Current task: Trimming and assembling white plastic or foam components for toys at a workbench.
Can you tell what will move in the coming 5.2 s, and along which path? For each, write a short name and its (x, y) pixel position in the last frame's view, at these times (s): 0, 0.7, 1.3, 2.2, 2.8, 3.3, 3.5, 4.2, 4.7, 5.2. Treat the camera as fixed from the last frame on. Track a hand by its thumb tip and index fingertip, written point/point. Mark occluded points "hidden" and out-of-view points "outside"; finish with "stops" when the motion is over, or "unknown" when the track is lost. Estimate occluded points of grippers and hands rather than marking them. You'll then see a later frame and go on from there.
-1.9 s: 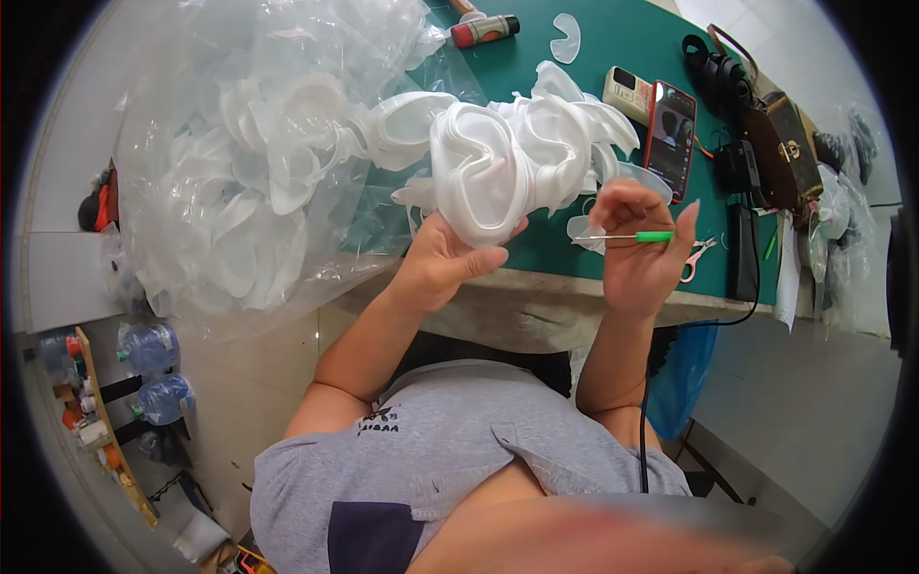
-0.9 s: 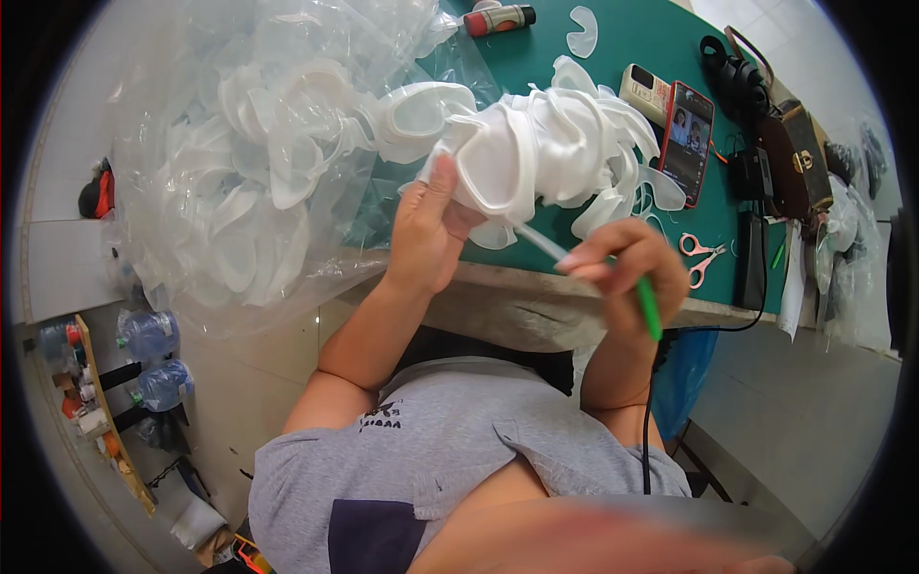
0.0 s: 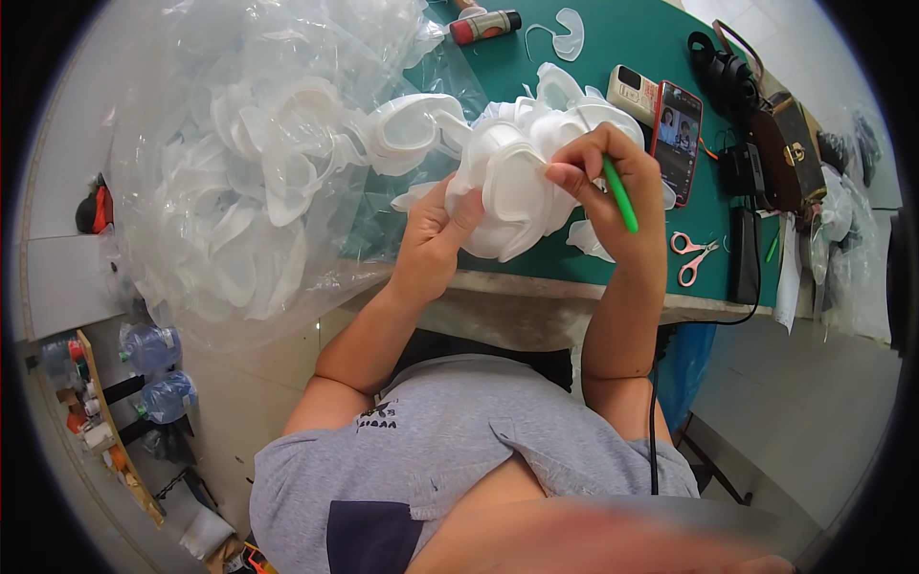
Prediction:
chain of white molded goggle frames: (511, 184) (500, 185) (504, 206) (521, 200) (525, 212) (556, 233) (551, 233) (552, 219) (567, 245) (571, 208)
green-handled pick tool: (616, 187) (786, 265) (604, 255) (580, 286) (567, 297) (651, 316) (630, 315) (588, 301) (683, 309) (689, 342)
left hand: (474, 193)/(499, 172) (447, 162)/(469, 145) (488, 203)/(501, 183) (514, 223)/(507, 195) (488, 197)/(502, 186) (532, 239)/(545, 224) (530, 241)/(541, 220) (545, 243)/(536, 223) (495, 203)/(544, 208) (477, 168)/(534, 170)
right hand: (548, 170)/(595, 177) (798, 180)/(796, 201) (558, 214)/(555, 200) (541, 243)/(552, 234) (524, 249)/(537, 240) (608, 277)/(612, 267) (574, 278)/(586, 266) (562, 254)/(571, 247) (647, 272)/(646, 253) (664, 316)/(659, 286)

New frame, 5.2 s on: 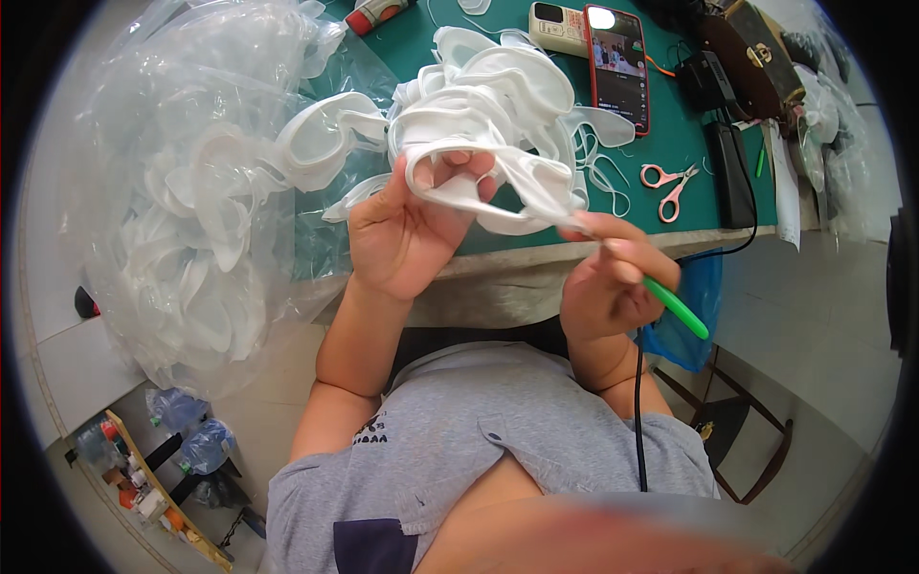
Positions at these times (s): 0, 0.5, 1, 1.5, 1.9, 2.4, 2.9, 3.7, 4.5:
chain of white molded goggle frames: (485, 175) (465, 179) (444, 187) (450, 183) (464, 140) (429, 131) (439, 141) (426, 146) (436, 165)
green-handled pick tool: (669, 301) (587, 203) (557, 197) (561, 188) (578, 156) (557, 206) (544, 224) (540, 202) (693, 215)
left hand: (381, 161)/(439, 145) (381, 188)/(454, 140) (472, 207)/(444, 154) (455, 223)/(433, 155) (432, 225)/(448, 133) (434, 183)/(432, 138) (410, 190)/(432, 145) (448, 215)/(431, 136) (439, 213)/(444, 194)
right hand: (629, 276)/(620, 238) (531, 169)/(550, 162) (494, 174)/(531, 173) (505, 151)/(539, 159) (519, 101)/(552, 124) (496, 158)/(542, 172) (471, 202)/(523, 196) (461, 159)/(516, 169) (698, 181)/(696, 164)

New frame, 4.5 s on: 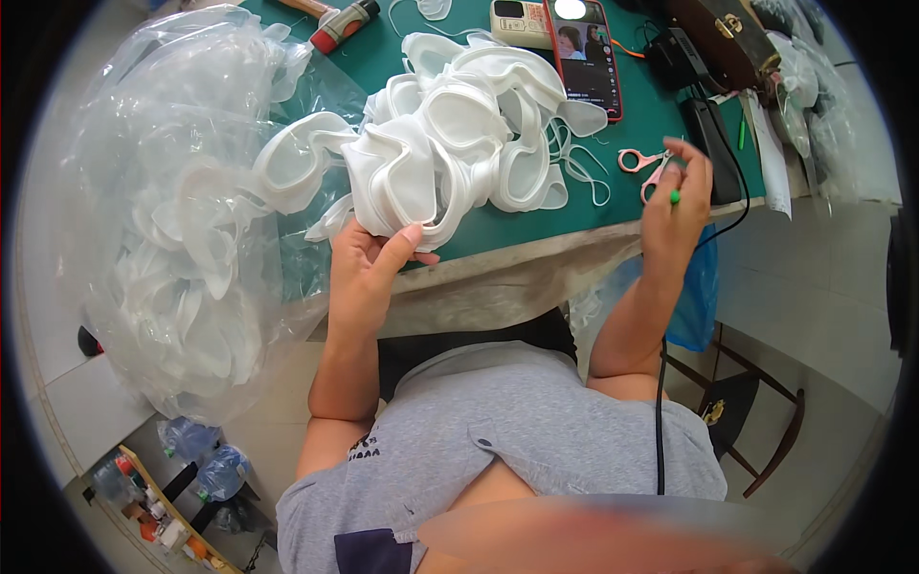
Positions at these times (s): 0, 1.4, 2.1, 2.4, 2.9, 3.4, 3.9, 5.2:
chain of white molded goggle frames: (406, 175) (396, 188) (393, 188) (393, 186) (392, 193) (395, 183) (401, 179) (403, 177)
green-handled pick tool: (675, 195) (698, 154) (661, 175) (662, 187) (657, 195) (566, 242) (517, 234) (515, 233)
small pink scissors: (648, 168) (675, 154) (652, 164) (653, 176) (641, 184) (534, 247) (488, 232) (490, 232)
left hand: (414, 223)/(418, 203) (399, 224)/(392, 205) (396, 223)/(385, 202) (396, 226)/(382, 203) (402, 228)/(385, 206) (404, 227)/(400, 205) (398, 221)/(393, 192) (400, 224)/(400, 198)
right hand: (676, 159)/(673, 143) (680, 150)/(693, 151) (645, 164)/(661, 160) (641, 176)/(659, 174) (644, 203)/(659, 186) (543, 231)/(541, 193) (508, 243)/(489, 218) (512, 242)/(490, 217)

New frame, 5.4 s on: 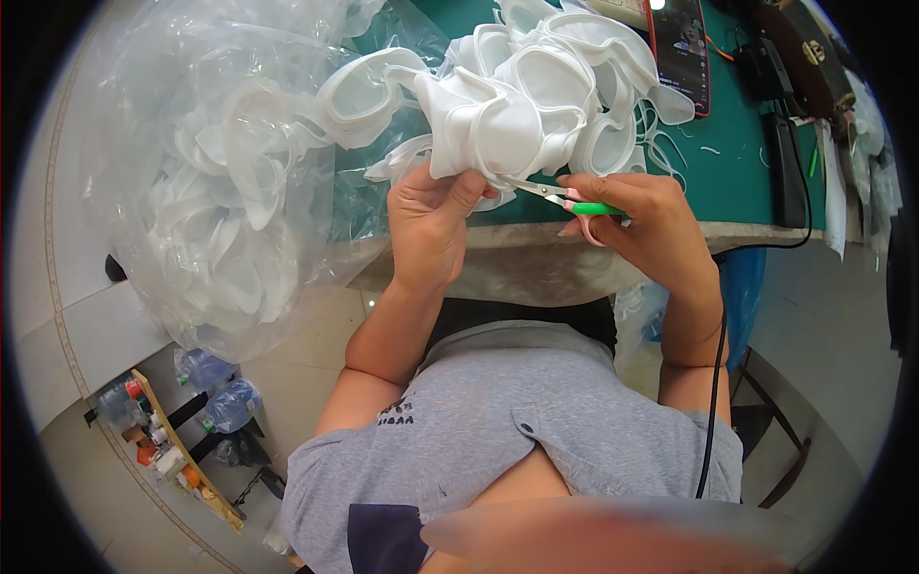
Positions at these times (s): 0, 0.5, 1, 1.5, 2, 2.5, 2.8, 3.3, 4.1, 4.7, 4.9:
green-handled pick tool: (592, 208) (587, 210) (590, 214) (588, 215) (584, 214) (587, 215) (584, 214) (581, 213) (574, 211) (574, 129) (583, 125)
small pink scissors: (570, 201) (566, 203) (568, 204) (567, 206) (563, 206) (566, 207) (563, 205) (560, 204) (552, 206) (554, 144) (563, 139)
right hand: (584, 216)/(567, 186) (580, 224)/(561, 189) (583, 224)/(569, 191) (581, 226)/(564, 192) (577, 227)/(559, 190) (578, 226)/(562, 191) (574, 227)/(558, 189) (574, 226)/(557, 186) (564, 225)/(552, 190) (518, 176)/(540, 124) (517, 157)/(538, 123)

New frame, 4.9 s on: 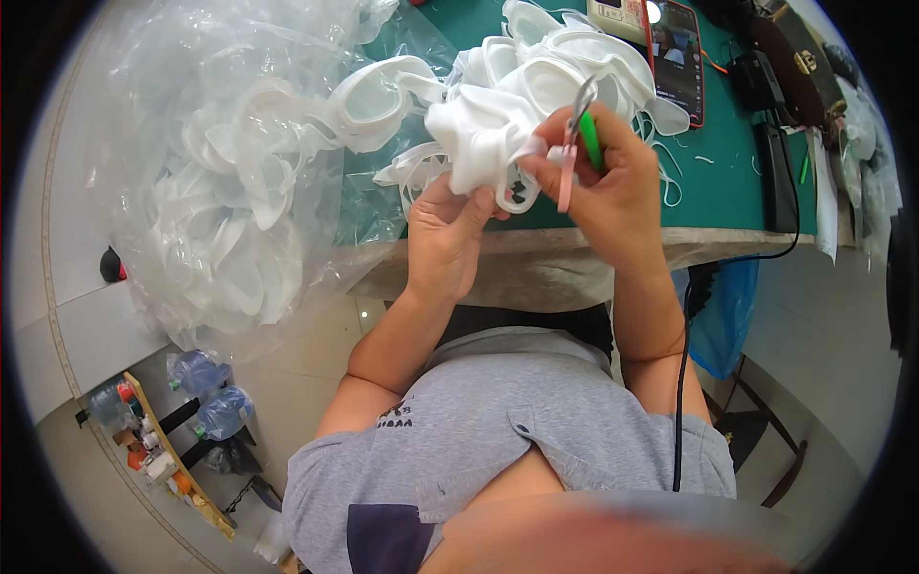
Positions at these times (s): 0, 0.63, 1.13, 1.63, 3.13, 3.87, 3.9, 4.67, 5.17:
chain of white molded goggle frames: (488, 141) (497, 178) (519, 165) (505, 165) (507, 168) (502, 170) (500, 169) (514, 186) (504, 178)
green-handled pick tool: (589, 135) (602, 154) (652, 155) (596, 248) (588, 234) (604, 162) (605, 164) (624, 74) (802, 164)
small pink scissors: (570, 148) (587, 172) (641, 170) (589, 237) (577, 226) (598, 175) (594, 180) (603, 89) (787, 153)
translucent goggle-shaped membrane: hidden hidden (528, 143) (519, 145) (525, 148) (513, 144) (514, 144) (558, 140) (746, 111)
left hand: (486, 192)/(485, 166) (462, 169)/(518, 149) (518, 173)/(519, 144) (519, 174)/(504, 139) (521, 177)/(507, 143) (524, 174)/(508, 141) (521, 174)/(505, 139) (533, 237)/(534, 211) (463, 194)/(494, 167)
right hand: (526, 164)/(547, 132) (546, 200)/(558, 152) (588, 185)/(603, 151) (592, 253)/(583, 239) (577, 248)/(571, 228) (546, 198)/(566, 161) (545, 199)/(564, 163) (562, 81)/(581, 66) (757, 117)/(780, 122)

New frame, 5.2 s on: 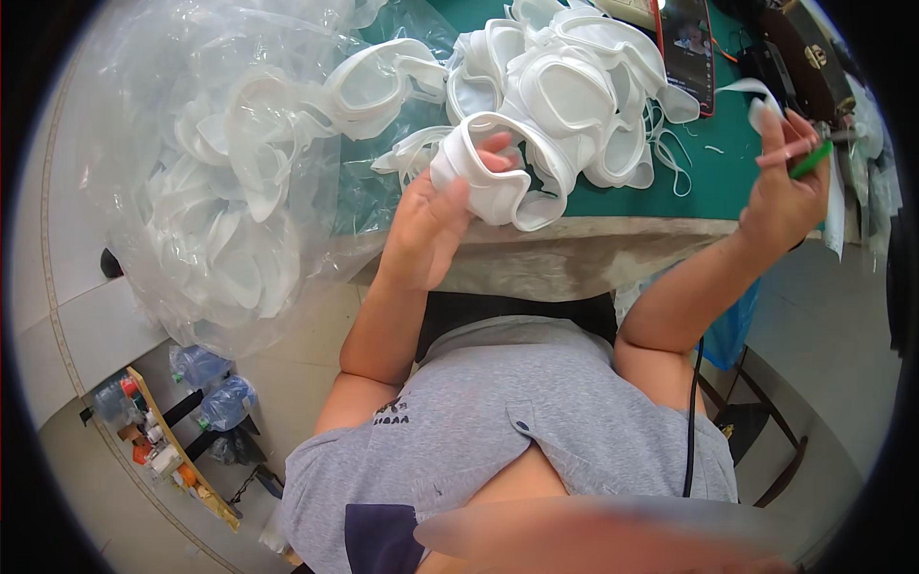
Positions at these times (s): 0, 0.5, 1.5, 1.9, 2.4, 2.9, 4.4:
chain of white molded goggle frames: (505, 165) (483, 158) (514, 148) (547, 176) (506, 147) (500, 149) (544, 168)
green-handled pick tool: (813, 158) (769, 177) (660, 99) (638, 108) (766, 158) (780, 160) (753, 204)
small pink scissors: (798, 146) (759, 173) (733, 169) stops
translucent goggle-shaped membrane: (755, 100) (761, 119) stops
thin white plastic strip: hidden hidden hidden hidden (687, 138) hidden (794, 179)
left hand: (463, 183)/(495, 154) (366, 144)/(415, 177) (428, 141)/(484, 113) (528, 153)/(546, 138) (408, 126)/(448, 101) (421, 136)/(447, 111) (491, 189)/(480, 152)
right hand: (768, 107)/(791, 114) (740, 164)/(758, 176) (634, 97)/(626, 87) (576, 133)/(590, 124) (729, 134)/(731, 134) (763, 137)/(763, 146) (711, 158)/(697, 133)

